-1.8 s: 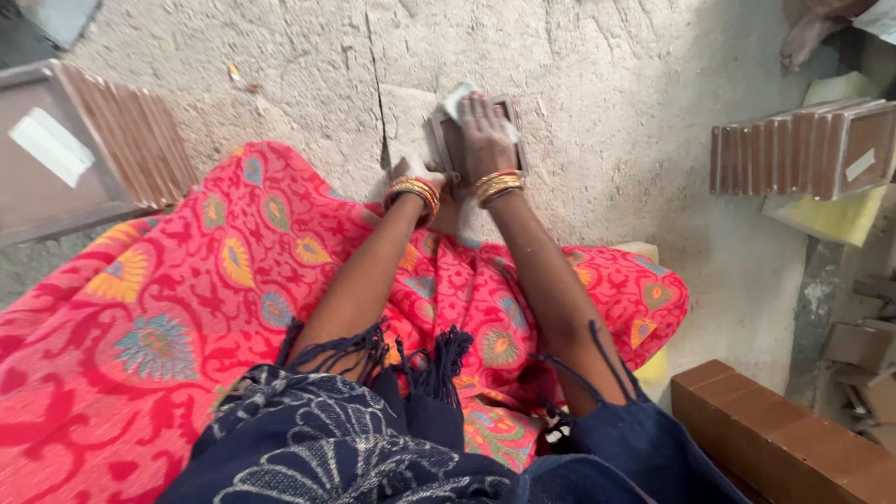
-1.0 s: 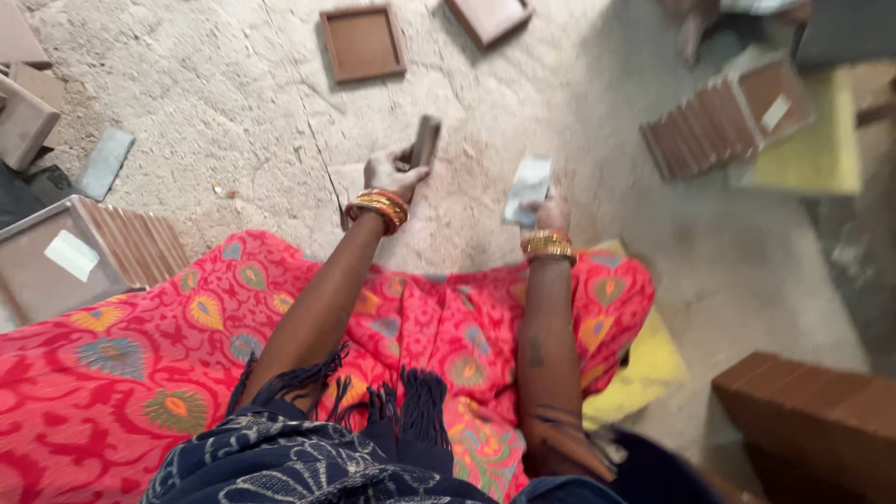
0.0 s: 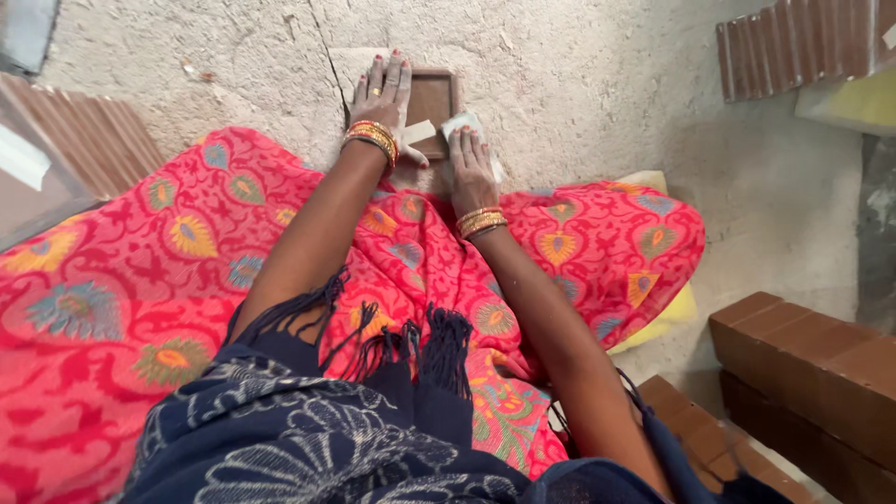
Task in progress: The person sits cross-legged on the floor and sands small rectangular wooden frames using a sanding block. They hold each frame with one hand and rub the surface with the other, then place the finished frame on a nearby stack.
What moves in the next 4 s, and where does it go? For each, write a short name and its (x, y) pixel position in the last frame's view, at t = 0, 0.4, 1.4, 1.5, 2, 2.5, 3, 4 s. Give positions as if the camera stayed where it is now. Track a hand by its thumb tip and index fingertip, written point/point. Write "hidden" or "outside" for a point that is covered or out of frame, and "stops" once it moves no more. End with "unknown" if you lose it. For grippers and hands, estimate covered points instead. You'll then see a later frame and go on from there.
small brown wooden frame with tape strip: (417, 113) (432, 116) (452, 77) (448, 88) (459, 113) (482, 113) (508, 97) (484, 98)
grey sanding block: (468, 137) (480, 95) (524, 94) (518, 84) (512, 94) (523, 94) (488, 105) (465, 125)
left hand: (425, 172)/(404, 57) (435, 173)/(418, 62) (426, 99)/(418, 73) (429, 111)/(425, 90) (437, 145)/(446, 115) (461, 137)/(460, 122) (475, 132)/(476, 111) (441, 131)/(445, 115)
right hand: (456, 163)/(457, 122) (473, 116)/(467, 73) (518, 125)/(535, 66) (522, 122)/(526, 60) (511, 135)/(500, 77) (521, 138)/(511, 83) (518, 122)/(500, 90) (496, 145)/(484, 99)

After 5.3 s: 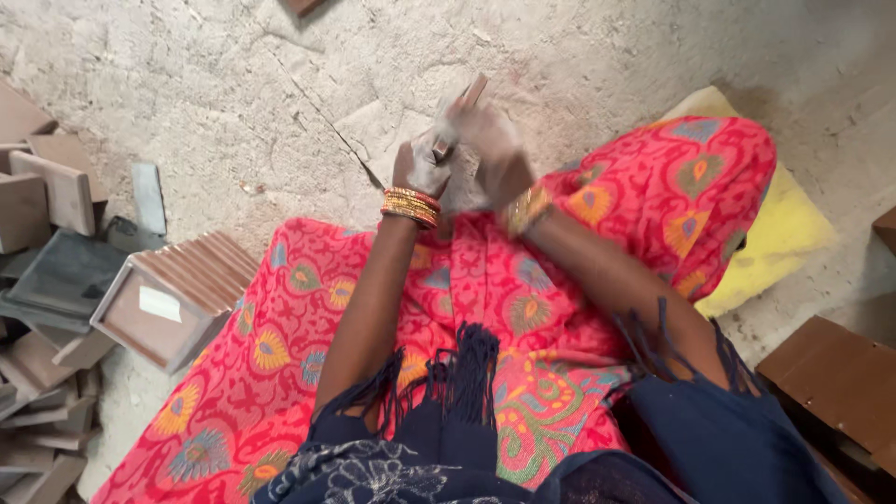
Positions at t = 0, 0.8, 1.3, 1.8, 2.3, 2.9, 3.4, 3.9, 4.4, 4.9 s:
small brown wooden frame with tape strip: (461, 115) (460, 103) (453, 119) (445, 121) (402, 150) (460, 126) (466, 129) (451, 145) (469, 112) (452, 135)
grey sanding block: (469, 126) (452, 139) (465, 115) (456, 126) (415, 140) (435, 152) (443, 161) (476, 122) (464, 141) (471, 126)
left hand: (455, 142)/(453, 124) (449, 142)/(449, 132) (446, 147)/(448, 141) (433, 157)/(437, 149) (414, 151)/(406, 129) (443, 152)/(441, 136) (456, 159)/(456, 151) (457, 151)/(456, 136) (456, 145)/(452, 140) (450, 149)/(446, 132)
right hand: (489, 124)/(456, 100) (475, 142)/(437, 112) (479, 131)/(454, 98) (471, 136)/(438, 96) (437, 156)/(405, 128) (457, 160)/(438, 129) (480, 169)/(446, 132) (489, 149)/(453, 114) (468, 142)/(441, 110) (479, 123)/(459, 89)

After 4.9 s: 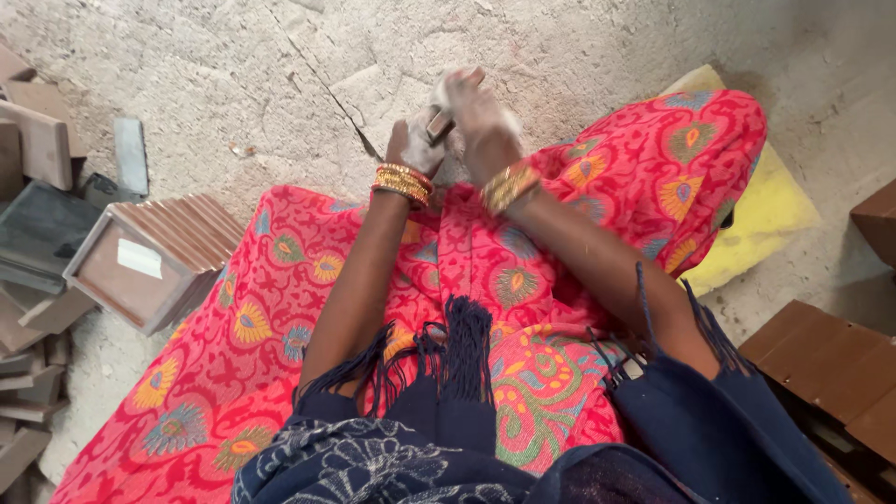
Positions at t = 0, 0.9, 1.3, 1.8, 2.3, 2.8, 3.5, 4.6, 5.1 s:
small brown wooden frame with tape strip: (448, 115) (451, 96) (457, 89) (443, 112) (402, 132) (431, 95) (426, 108) (407, 116) (418, 101)
grey sanding block: (469, 104) (449, 118) (448, 119) (485, 77) (420, 117) (407, 124) (454, 68) (427, 99) (421, 121)
left hand: (446, 129)/(442, 112) (438, 132)/(438, 121) (445, 130)/(446, 121) (443, 133)/(440, 116) (397, 141)/(396, 128) (414, 128)/(417, 118) (416, 134)/(417, 125) (405, 131)/(411, 118) (404, 140)/(405, 123)
right hand: (477, 102)/(459, 65) (474, 125)/(447, 88) (467, 119)/(442, 85) (484, 101)/(461, 63) (441, 126)/(415, 92) (441, 128)/(416, 107) (484, 91)/(444, 59) (444, 119)/(413, 88) (436, 127)/(402, 93)

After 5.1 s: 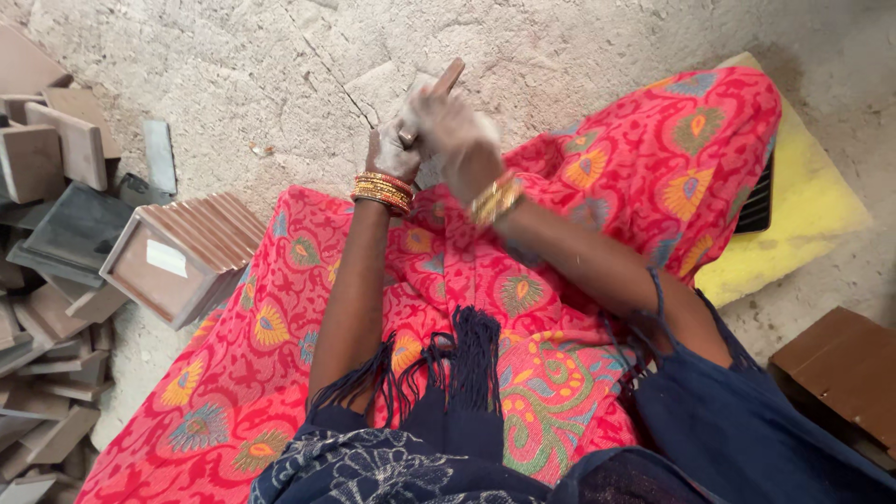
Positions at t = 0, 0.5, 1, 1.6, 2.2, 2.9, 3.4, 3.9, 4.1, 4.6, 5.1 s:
small brown wooden frame with tape strip: (438, 92) (410, 120) (425, 107) (437, 104) (431, 90) (409, 105) (386, 137) (400, 116) (424, 90) (427, 95) (362, 120)
grey sanding block: (440, 115) (450, 100) (433, 104) (471, 54) (419, 122) (443, 53) (394, 114) (448, 69) (419, 115) (415, 133) (438, 48)
left hand: (424, 134)/(425, 115) (414, 136)/(402, 103) (425, 130)/(423, 128) (432, 124)/(430, 113) (421, 134)/(420, 124) (406, 130)/(403, 121) (391, 156)/(387, 135) (396, 134)/(396, 124) (402, 136)/(406, 120) (406, 134)/(404, 130) (328, 111)/(328, 102)
right hand: (455, 121)/(420, 86) (472, 117)/(437, 81) (471, 110)/(426, 78) (493, 91)/(445, 55) (449, 121)/(412, 95) (457, 88)/(437, 55) (424, 133)/(385, 95) (452, 85)/(423, 47) (440, 126)/(407, 95) (434, 131)/(403, 100) (445, 72)/(424, 26)

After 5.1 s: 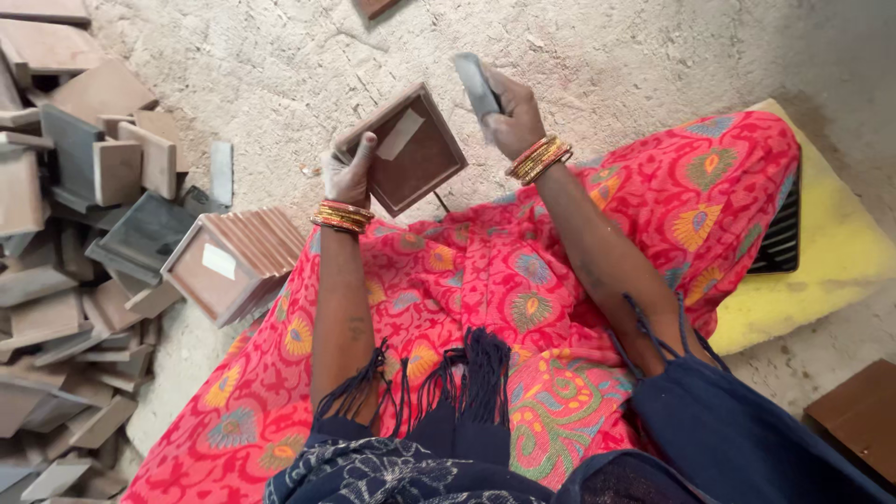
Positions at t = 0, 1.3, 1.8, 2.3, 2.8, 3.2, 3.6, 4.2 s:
small brown wooden frame with tape strip: (403, 150) (410, 165) (227, 87) (435, 103) (445, 101) (445, 103) (450, 96) (452, 91)
grey sanding block: (477, 88) (501, 95) (529, 99) (536, 112) (501, 119) (473, 69) (476, 51) (445, 45)
left hand: (373, 141)/(373, 133) (359, 125)/(372, 134) (224, 66)/(213, 78) (383, 74)/(392, 86) (468, 151)/(417, 67) (461, 152)/(411, 63) (464, 148)/(415, 61) (466, 148)/(414, 54)
right hand: (483, 110)/(466, 68) (502, 81)/(500, 79) (528, 89)/(525, 87) (540, 124)/(536, 103) (509, 130)/(484, 106) (479, 83)/(447, 57) (476, 64)/(445, 37) (484, 58)/(436, 25)

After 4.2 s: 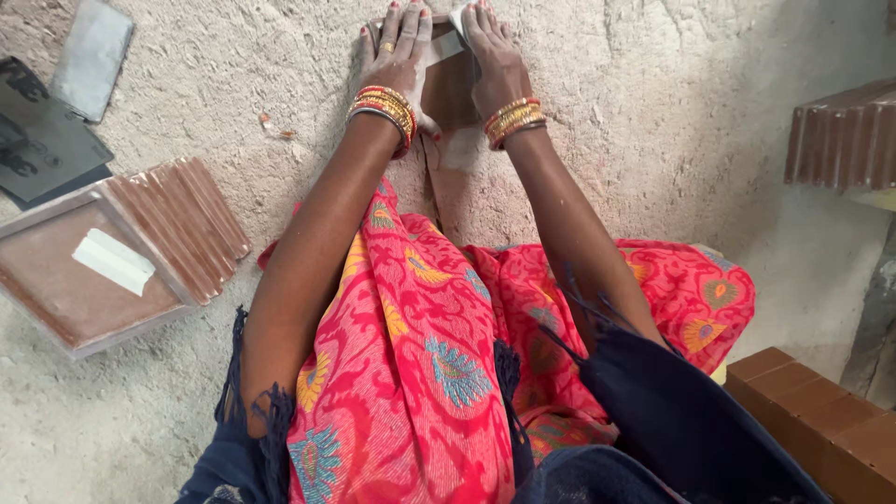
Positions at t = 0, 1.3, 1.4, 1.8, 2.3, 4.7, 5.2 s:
small brown wooden frame with tape strip: (448, 76) (442, 72) (439, 70) (459, 86) (454, 93) (56, 305) (38, 286)
grey sanding block: (468, 25) (497, 42) (493, 41) (430, 82) (466, 164) hidden (572, 160)
left hand: (437, 141)/(422, 8) (409, 102)/(394, 86) (403, 95)/(397, 84) (357, 60)/(380, 72) (409, 93)/(380, 85) (176, 318)/(145, 329) (212, 257)/(169, 255)
right hand: (498, 64)/outside (492, 55)/outside (485, 57)/outside (414, 106)/(399, 56) (454, 186)/(451, 155) unknown

